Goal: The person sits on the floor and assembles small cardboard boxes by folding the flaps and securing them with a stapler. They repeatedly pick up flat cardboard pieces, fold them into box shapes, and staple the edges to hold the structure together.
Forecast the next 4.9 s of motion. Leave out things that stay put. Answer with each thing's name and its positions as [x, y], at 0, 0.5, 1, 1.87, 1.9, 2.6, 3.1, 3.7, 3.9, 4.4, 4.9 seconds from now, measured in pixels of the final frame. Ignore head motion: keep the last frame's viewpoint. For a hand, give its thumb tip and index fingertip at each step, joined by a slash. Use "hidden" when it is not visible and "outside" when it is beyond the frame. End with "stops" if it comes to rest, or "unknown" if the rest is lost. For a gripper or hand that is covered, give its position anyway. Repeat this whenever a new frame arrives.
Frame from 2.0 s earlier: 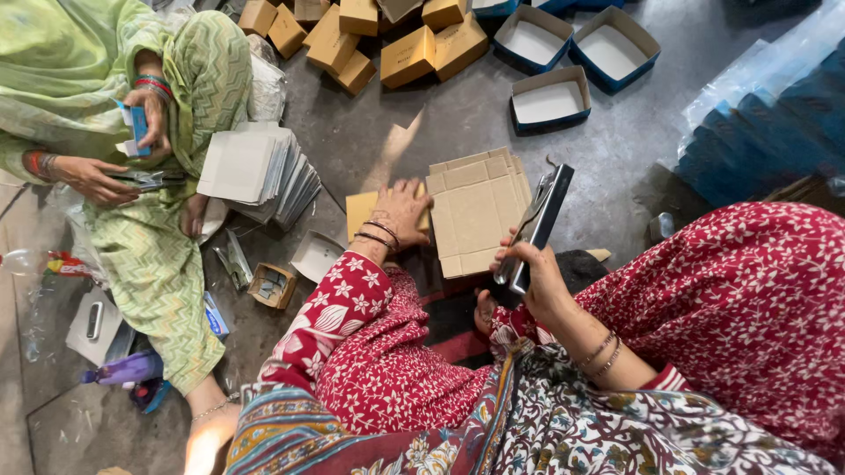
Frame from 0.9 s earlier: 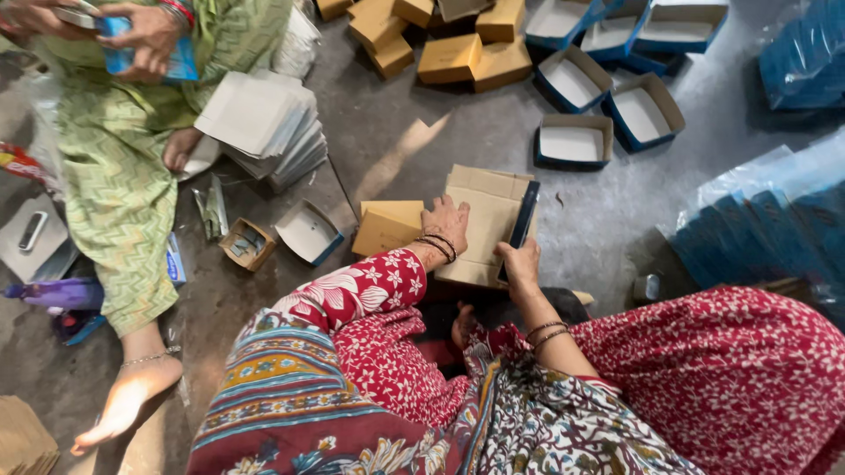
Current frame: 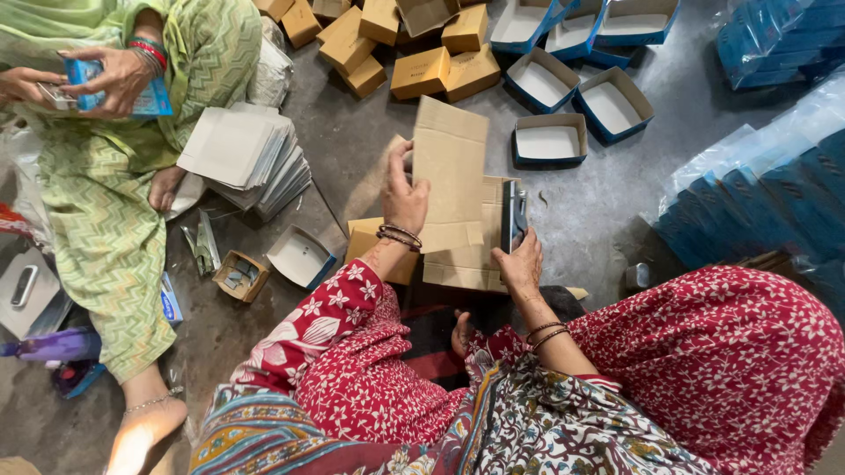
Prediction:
black and steel stapler: [511, 218] hidden hidden hidden hidden hidden [522, 235] [596, 284] [587, 280] [572, 281] [546, 270]
yellow-brown folding cardboard box: [449, 174] [494, 234] [556, 280] [565, 292] [566, 291] [540, 266] [514, 248] [511, 212] [516, 219] [528, 231] [519, 238]
left hand: [422, 183]/[410, 144] [460, 202]/[462, 182] [519, 206]/[538, 191] [558, 216]/[575, 217] [557, 214]/[574, 216] [500, 200]/[544, 187] [482, 216]/[509, 168] [489, 264]/[506, 188] [490, 277]/[510, 202] [498, 291]/[522, 225] [499, 298]/[523, 230]
right hand: [494, 250]/[534, 225] [552, 216]/[567, 183] [626, 224]/[624, 213] [571, 238]/[585, 229] [572, 238]/[584, 231] [531, 239]/[552, 216] [497, 259]/[535, 235] [606, 342]/[528, 294] [594, 336]/[526, 296] [562, 335]/[519, 295] [525, 328]/[522, 327]

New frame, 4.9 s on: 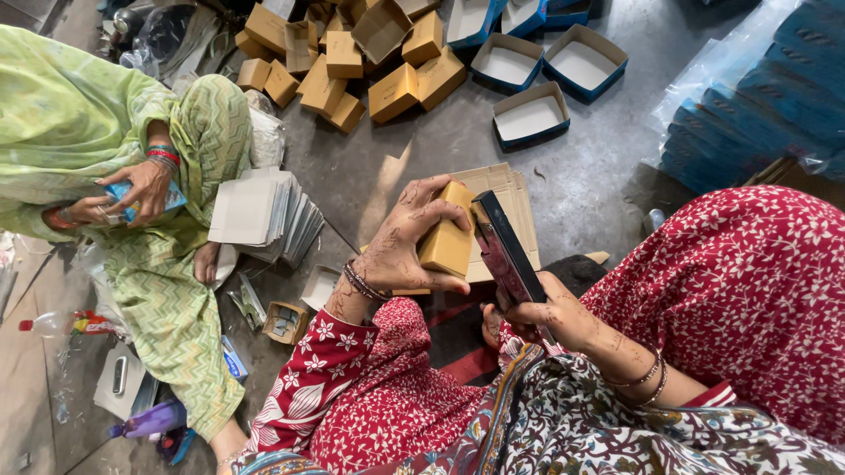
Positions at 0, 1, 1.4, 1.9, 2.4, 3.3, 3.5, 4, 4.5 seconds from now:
black and steel stapler: [507, 253] [486, 290] [486, 225] [502, 259] [502, 259] [502, 259] [502, 259] [502, 259] [496, 232]
yellow-brown folding cardboard box: [446, 235] [445, 226] [428, 190] [467, 204] [475, 246] [471, 264] [476, 275] [477, 276] [432, 244]
left hand: [467, 294]/[466, 223] [463, 284]/[463, 218] [457, 230]/[419, 144] [448, 238]/[423, 143] [462, 234]/[477, 176] [461, 226]/[477, 191] [490, 228]/[491, 198] [471, 227]/[497, 218] [403, 205]/[440, 172]
right hand: [513, 314]/[510, 313] [483, 349]/[483, 341] [489, 266]/[510, 215] [507, 211]/[495, 195] [526, 218]/[508, 209] [494, 240]/[506, 224] [503, 232]/[516, 228] [534, 213]/[527, 196] [494, 261]/[515, 217]

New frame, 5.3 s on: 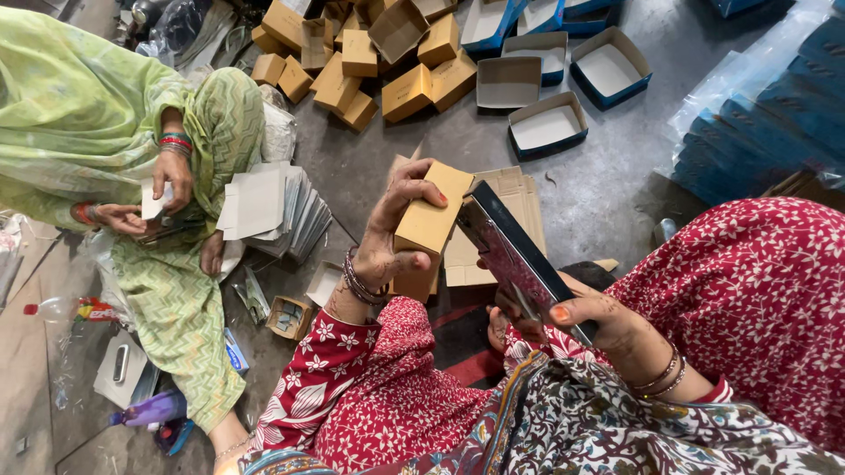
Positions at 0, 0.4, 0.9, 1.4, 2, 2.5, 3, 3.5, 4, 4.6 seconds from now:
black and steel stapler: [522, 261] [530, 255] [513, 262] [500, 286] [495, 275] [527, 226] [513, 225] [512, 225] hidden hidden
yellow-brown folding cardboard box: [433, 214] [447, 223] [455, 231] [448, 220] [439, 206] [446, 298] [454, 300] stops
yellow-brown folding cardboard box: [491, 224] [491, 224] [491, 224] [491, 224] [491, 224] [491, 224] [445, 184] [304, 206] [419, 284] [535, 275]
left hand: [425, 266]/[436, 198] [445, 276]/[452, 212] [464, 290]/[462, 225] [459, 271]/[459, 213] [451, 236]/[442, 197] [461, 256]/[447, 251] [455, 234]/[438, 207] [397, 195]/[380, 170] [452, 219]/[453, 194] [473, 222]/[479, 201]
right hand: [560, 311]/[492, 270] [561, 304]/[495, 267] [523, 316]/[495, 296] [528, 351]/[483, 319] [504, 326]/[478, 299] [511, 259]/[520, 242] [504, 261]/[524, 236] [508, 261]/[532, 224] [535, 216]/[542, 182] [598, 211]/[605, 198]

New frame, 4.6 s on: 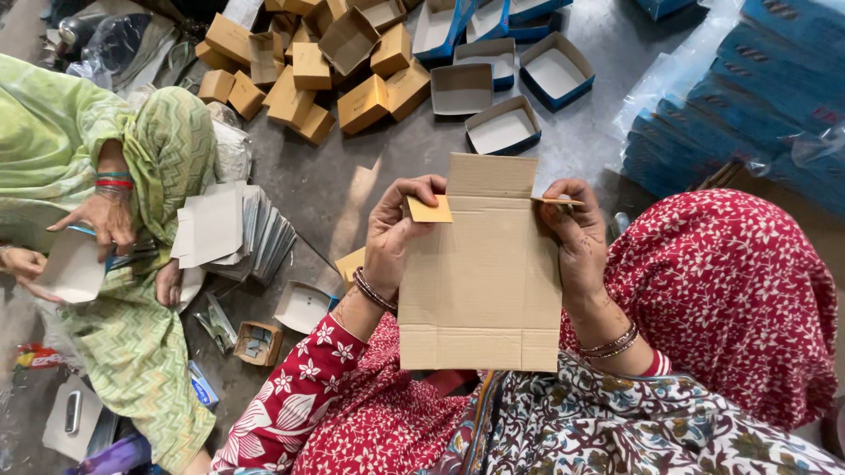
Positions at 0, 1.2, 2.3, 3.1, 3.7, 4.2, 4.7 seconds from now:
black and steel stapler: hidden [457, 213] [486, 214] [497, 258] [482, 266] [472, 300] [467, 291]
yellow-brown folding cardboard box: [481, 270] [485, 282] [358, 264] [445, 205] [437, 228] [413, 234] [408, 229]
left hand: [428, 223]/[432, 201] [492, 230]/[512, 209] [355, 232]/[386, 179] [421, 280]/[430, 219] [435, 293]/[437, 231] [432, 285]/[433, 226] [440, 277]/[438, 220]
right hand: [548, 202]/[554, 189] [515, 221]/[510, 215] [506, 232]/[474, 229] [518, 312]/[469, 298] [494, 323]/[482, 317] [501, 361]/[457, 329] [465, 350]/[450, 330]

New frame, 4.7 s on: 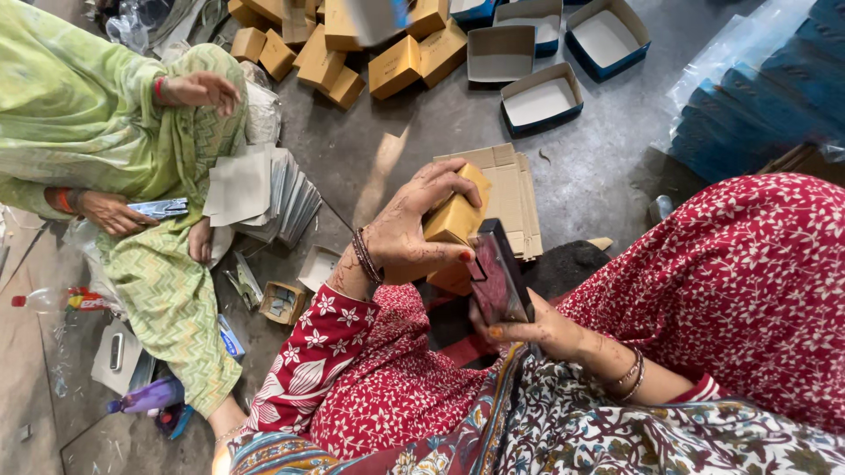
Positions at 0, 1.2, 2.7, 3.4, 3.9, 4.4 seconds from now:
black and steel stapler: [499, 274] [502, 177] [502, 177] [503, 205] [533, 243] [527, 258]
yellow-brown folding cardboard box: [456, 207] [473, 244] [484, 271] [436, 233] [425, 217] [438, 227]
left hand: [472, 258]/[473, 198] [460, 217]/[483, 163] [487, 218]/[508, 224] [409, 218]/[439, 162] [420, 271]/[434, 196] [445, 284]/[455, 217]
right hand: [492, 334]/[477, 313] [530, 209]/[514, 205] [515, 215]/[522, 205] [494, 235]/[518, 197] [559, 298]/[490, 241] [550, 324]/[497, 283]

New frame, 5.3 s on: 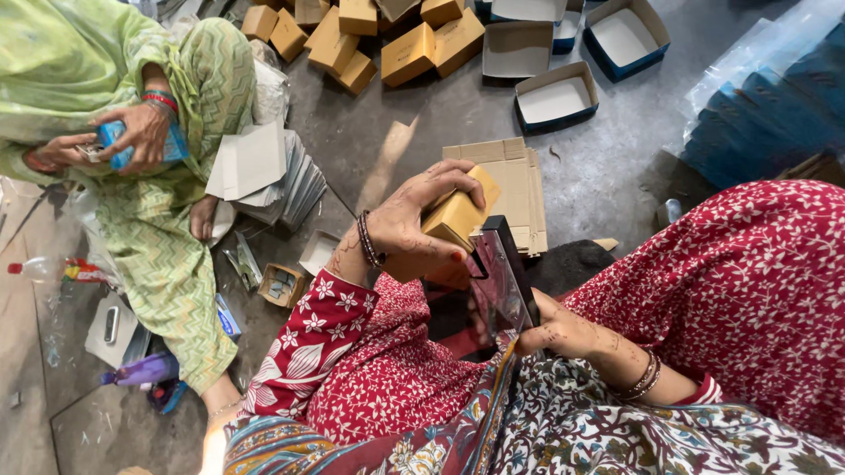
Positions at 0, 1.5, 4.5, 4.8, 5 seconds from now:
black and steel stapler: [502, 277] [507, 202] hidden hidden hidden
yellow-brown folding cardboard box: [456, 214] [434, 276] hidden hidden hidden
yellow-brown folding cardboard box: [504, 193] [474, 191] [516, 164] [502, 214] [504, 255]
left hand: [461, 262]/[477, 202] [461, 221]/[452, 196] unknown
right hand: [521, 346]/[477, 310] [495, 241]/[500, 222] [501, 140]/[506, 120] [494, 143]/[500, 115] [495, 164]/[503, 132]

